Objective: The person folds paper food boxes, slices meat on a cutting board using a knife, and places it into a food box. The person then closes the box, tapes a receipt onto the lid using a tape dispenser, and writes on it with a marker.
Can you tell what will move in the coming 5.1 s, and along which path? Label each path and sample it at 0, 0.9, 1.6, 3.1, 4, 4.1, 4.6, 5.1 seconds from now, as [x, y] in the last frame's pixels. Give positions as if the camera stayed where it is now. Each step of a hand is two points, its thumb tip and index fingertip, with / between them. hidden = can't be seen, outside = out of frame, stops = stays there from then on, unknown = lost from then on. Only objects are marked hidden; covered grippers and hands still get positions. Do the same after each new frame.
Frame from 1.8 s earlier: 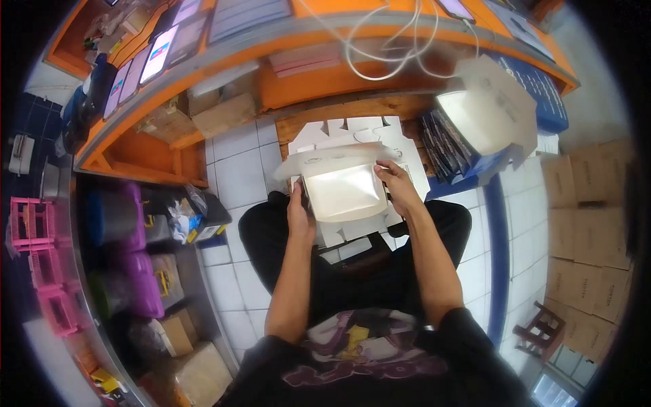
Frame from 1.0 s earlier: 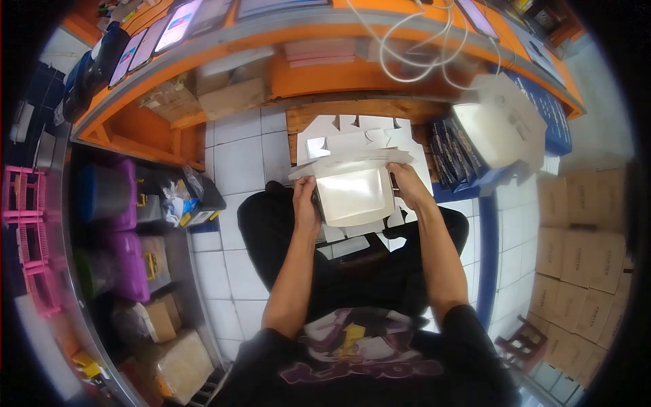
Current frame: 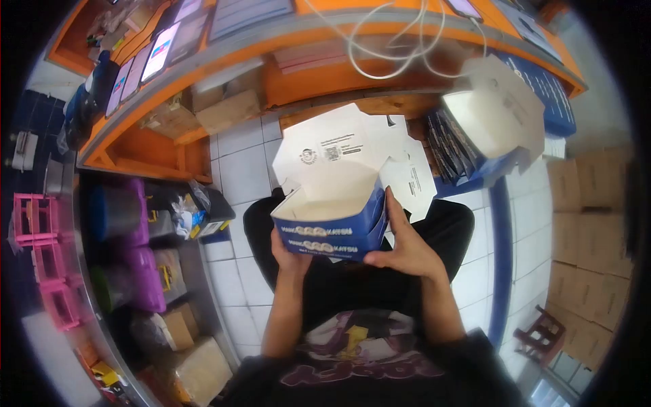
stack of blue and white paper food boxes: [331, 198] [358, 243] [360, 246] [348, 198] [309, 202] [309, 202] [330, 219] [343, 229]
blue and white paper food box: [490, 119] [490, 119] [490, 119] [490, 119] [428, 178] [393, 217] [342, 189] [341, 194]
left hand: [274, 224]/[294, 205] [359, 252]/[362, 227] [347, 247]/[347, 223] [319, 204]/[299, 190] [341, 225]/[334, 208] [329, 215]/[323, 199] [312, 200]/[306, 190] [292, 196]/[301, 186]
right hand: [362, 260]/[391, 189] [362, 295]/[376, 243] [360, 294]/[372, 244] [386, 229]/[389, 192] [453, 249]/[447, 248] [423, 261]/[412, 263] [386, 181]/[378, 173] [377, 177]/[373, 175]

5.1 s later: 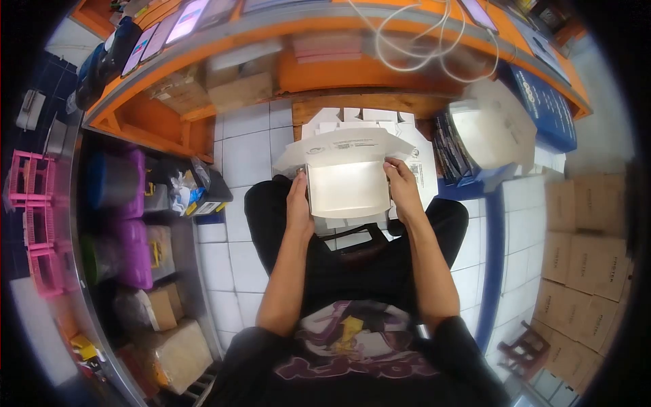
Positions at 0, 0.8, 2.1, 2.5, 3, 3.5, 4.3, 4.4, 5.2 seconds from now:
stack of blue and white paper food boxes: [349, 211] [351, 211] [360, 169] [352, 193] [373, 221] [377, 173] [344, 173] stops
blue and white paper food box: [488, 132] [488, 132] [488, 132] [488, 132] [488, 132] [488, 132] [498, 172] [459, 222] [424, 168]
left hand: [300, 174]/[309, 167] [308, 176]/[311, 175] [333, 165]/[331, 181] [279, 184]/[315, 185] [363, 201]/[367, 201] [333, 179]/[320, 177] [369, 190]/[356, 166] [391, 195]/[381, 166] [336, 179]/[315, 175]
right hand: [386, 164]/[382, 163] [384, 163]/[378, 168] [380, 159]/[386, 177] [362, 237]/[394, 179] [369, 262]/[380, 202] [405, 206]/[417, 170] [512, 214]/[518, 198] [502, 225]/[501, 205] [466, 164]/[449, 154]

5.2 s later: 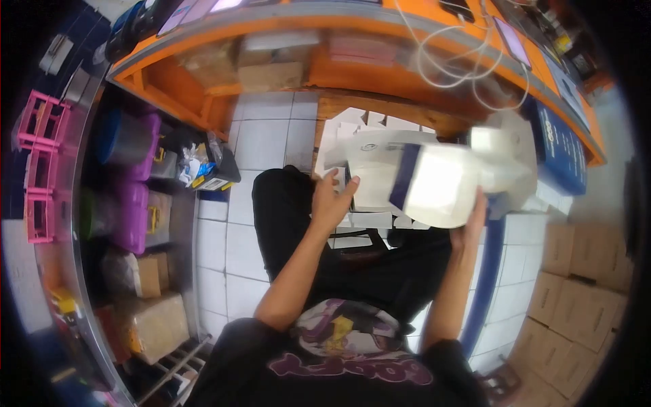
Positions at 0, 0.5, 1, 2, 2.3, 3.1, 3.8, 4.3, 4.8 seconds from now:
stack of blue and white paper food boxes: [374, 173] [374, 173] [374, 173] [386, 199] [388, 176] [389, 171] [433, 211] [414, 215] [397, 217]
blue and white paper food box: [439, 183] [411, 199] [386, 176] [384, 178] hidden hidden hidden hidden hidden
left hand: [353, 178]/[332, 170] [334, 176]/[337, 177] [351, 180]/[349, 168] [340, 169]/[337, 173] [322, 179]/[338, 177] [339, 180]/[348, 190] [377, 199]/[374, 202] [379, 221]/[380, 217] [380, 233]/[382, 226]
right hand: [480, 187]/[465, 175] [460, 185]/[447, 172] [426, 165]/[415, 165] [417, 163]/[418, 165] [439, 176]/[414, 178] [394, 196]/[406, 182] [381, 259]/[393, 209] [378, 266]/[396, 218] [375, 266]/[390, 225]

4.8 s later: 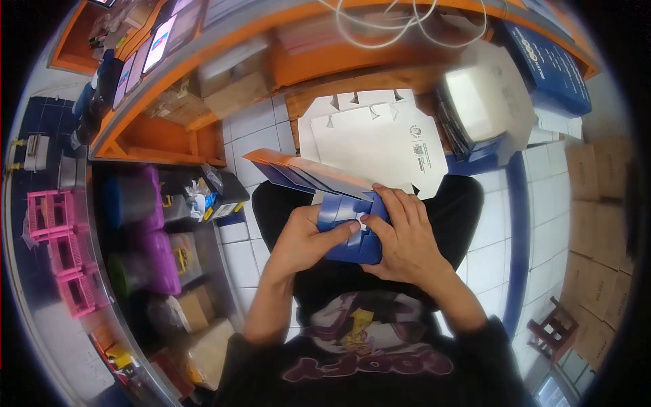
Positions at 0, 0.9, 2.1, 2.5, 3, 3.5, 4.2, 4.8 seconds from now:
stack of blue and white paper food boxes: [346, 219] [348, 208] [368, 167] [363, 165] [358, 176] [352, 172] [354, 192] [356, 204]
blue and white paper food box: [483, 102] [483, 102] [483, 102] [483, 102] [485, 100] [511, 131] [354, 163] [352, 175]
left hand: [355, 229]/[359, 219] [279, 193]/[305, 199] [336, 140]/[334, 165] [304, 163]/[326, 165] [324, 175]/[318, 167] [305, 196]/[296, 183] [313, 178]/[305, 165] [295, 174]/[309, 164]
right hand: [368, 260]/[365, 217] [401, 219]/[403, 185] [393, 142]/[403, 165] [393, 170]/[402, 152] [461, 115]/[471, 106] [480, 166]/[478, 149] [419, 153]/[407, 140] [394, 154]/[388, 148]

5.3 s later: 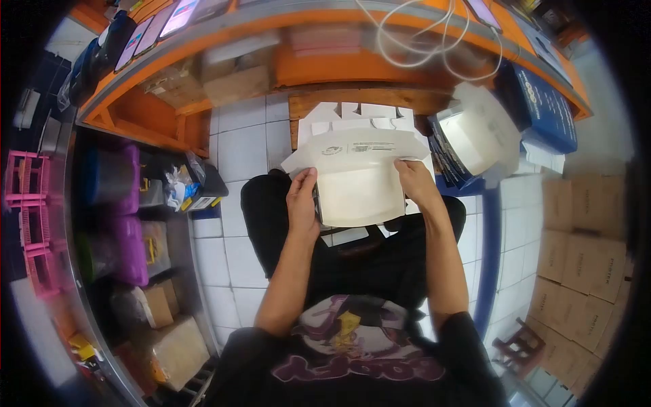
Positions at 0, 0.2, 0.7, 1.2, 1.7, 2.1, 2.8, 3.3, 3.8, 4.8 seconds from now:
stack of blue and white paper food boxes: [359, 209] [359, 203] [359, 183] [367, 177] [364, 178] [374, 186] [383, 215] [366, 213] [364, 222] [365, 225]
left hand: [313, 169]/[316, 169] [311, 168]/[311, 174] [306, 168]/[318, 174] [323, 167]/[338, 179] [343, 163]/[332, 180] [267, 180]/[301, 173] [374, 195]/[373, 184] [385, 225]/[365, 187] [377, 225]/[357, 190] [376, 226]/[358, 192]
right hand: [395, 161]/[394, 166] [396, 157]/[396, 162] [398, 152]/[386, 157] [409, 165]/[394, 170] [388, 163]/[393, 173] [380, 244]/[417, 181] [384, 258]/[407, 200] [379, 261]/[390, 209] [380, 265]/[389, 214] [370, 267]/[385, 212]

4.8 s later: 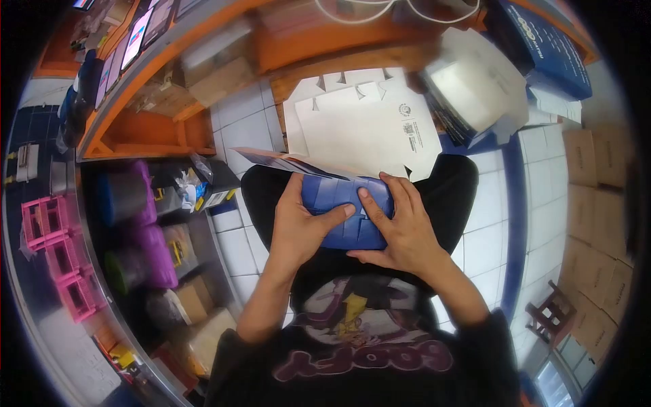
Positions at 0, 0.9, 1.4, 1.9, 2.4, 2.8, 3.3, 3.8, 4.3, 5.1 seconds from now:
stack of blue and white paper food boxes: [344, 207] [359, 186] [353, 149] [358, 152] [353, 142] [348, 143] [343, 139] [349, 147] [332, 149] [332, 149]
blue and white paper food box: [474, 89] [474, 89] [474, 89] [474, 89] [474, 89] [474, 89] [474, 89] [474, 89] [520, 106] [343, 142]
left hand: [353, 208]/[330, 173] [332, 240]/[324, 200] [339, 183]/[334, 169] [336, 194]/[335, 187] [299, 157]/[286, 150] [310, 141]/[325, 154] [267, 162]/[296, 141] [300, 151]/[287, 142] [302, 179]/[293, 169] [304, 151]/[301, 145]
right hand: [358, 251]/[361, 191] [411, 210]/[412, 165] [400, 184]/[379, 177] [409, 179]/[377, 182] [374, 195]/[377, 193] [355, 103]/[376, 117] [384, 108]/[386, 116] [451, 126]/[462, 124] [491, 162]/[488, 156] [402, 129]/[392, 116]

